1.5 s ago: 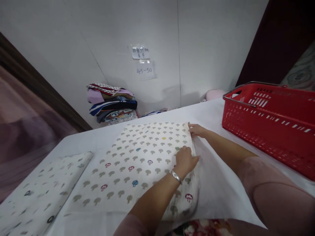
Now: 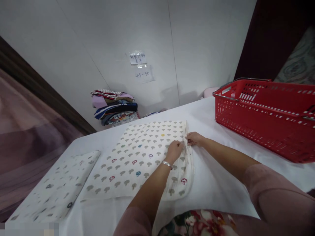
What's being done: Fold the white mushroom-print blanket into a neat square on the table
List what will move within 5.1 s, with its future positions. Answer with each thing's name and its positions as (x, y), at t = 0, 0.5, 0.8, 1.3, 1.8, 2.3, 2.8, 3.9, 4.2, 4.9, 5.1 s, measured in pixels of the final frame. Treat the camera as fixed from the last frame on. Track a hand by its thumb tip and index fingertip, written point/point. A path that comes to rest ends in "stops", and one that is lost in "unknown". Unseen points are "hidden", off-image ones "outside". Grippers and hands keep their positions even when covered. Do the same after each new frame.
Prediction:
white mushroom-print blanket: (148, 152) (148, 153) (148, 153) (149, 153) (149, 153) (149, 154) (149, 154) (147, 156) (148, 157) stops
left hand: (181, 143)/(182, 147) (168, 146)/(165, 140) (154, 144)/(149, 140) (147, 140)/(142, 137) (140, 139)/(135, 137) (134, 136)/(129, 136) (149, 142)/(147, 137) (196, 181)/(187, 173) (187, 176)/(185, 173) (187, 193)/(186, 177) (188, 203)/(184, 183)
right hand: (184, 139)/(187, 137) (186, 139)/(189, 138) (187, 139)/(189, 138) (185, 140)/(186, 139) (186, 138)/(187, 138) (186, 133)/(188, 132) (185, 132)/(186, 132) (184, 157)/(184, 155) (186, 166)/(186, 164) (189, 169)/(188, 170) (189, 175)/(188, 176)

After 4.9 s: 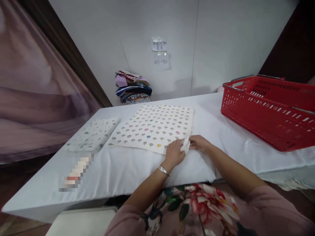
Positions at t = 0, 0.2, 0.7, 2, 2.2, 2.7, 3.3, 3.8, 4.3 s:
left hand: (182, 152)/(183, 142) (181, 158)/(181, 146) (178, 156)/(180, 149) (173, 135)/(175, 133) stops
right hand: (187, 139)/(186, 140) (186, 142)/(185, 143) (183, 148)/(181, 147) (194, 148)/(189, 145) (190, 151)/(184, 148) (186, 153)/(179, 152) (184, 149)/(180, 150) (186, 152)/(183, 152) (182, 151)/(183, 153)

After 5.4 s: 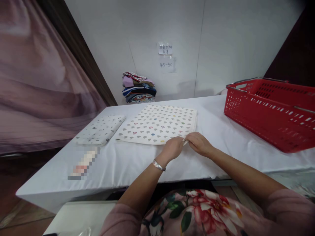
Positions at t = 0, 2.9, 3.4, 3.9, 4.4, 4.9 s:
white mushroom-print blanket: (161, 123) (171, 130) (165, 69) (166, 114) (162, 121) (164, 123)
left hand: (183, 142)/(183, 144) (108, 112)/(112, 109) (96, 29)/(99, 30) (131, 133)/(134, 133) (117, 144)/(119, 143) (125, 138)/(127, 137)
right hand: (190, 142)/(184, 141) (214, 106)/(213, 100) unknown

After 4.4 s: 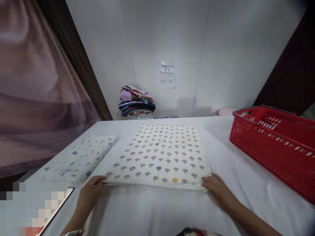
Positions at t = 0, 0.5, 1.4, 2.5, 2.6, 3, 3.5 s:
left hand: (101, 184)/(105, 180) (114, 174)/(116, 171) (165, 176)/(170, 164) unknown
right hand: (212, 188)/(203, 187) (212, 184)/(204, 176) (196, 130)/(197, 130) (173, 128)/(174, 128) (173, 128)/(174, 129) (172, 127)/(173, 128) (170, 127)/(170, 124)

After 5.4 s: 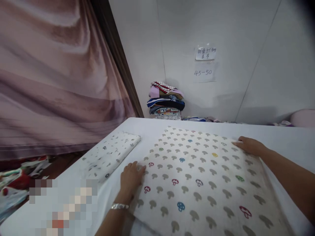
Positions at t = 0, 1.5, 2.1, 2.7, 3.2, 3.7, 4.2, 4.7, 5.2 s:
white mushroom-print blanket: (199, 169) (239, 227) outside (247, 90) (208, 179) (210, 225) outside (213, 235) outside
left hand: (144, 166)/(138, 164) outside outside (147, 49)/(150, 52) (155, 192)/(156, 191) (142, 222)/(137, 232) outside outside outside

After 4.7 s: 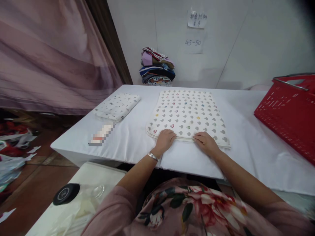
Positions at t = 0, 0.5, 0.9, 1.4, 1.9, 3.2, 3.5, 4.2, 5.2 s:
right hand: (196, 139)/(192, 138) (196, 138)/(192, 137) (195, 138)/(191, 137) (195, 138)/(190, 137) (194, 139)/(189, 139) (192, 139)/(189, 136) (193, 137)/(188, 135) (190, 138)/(186, 137) (188, 137)/(184, 137)

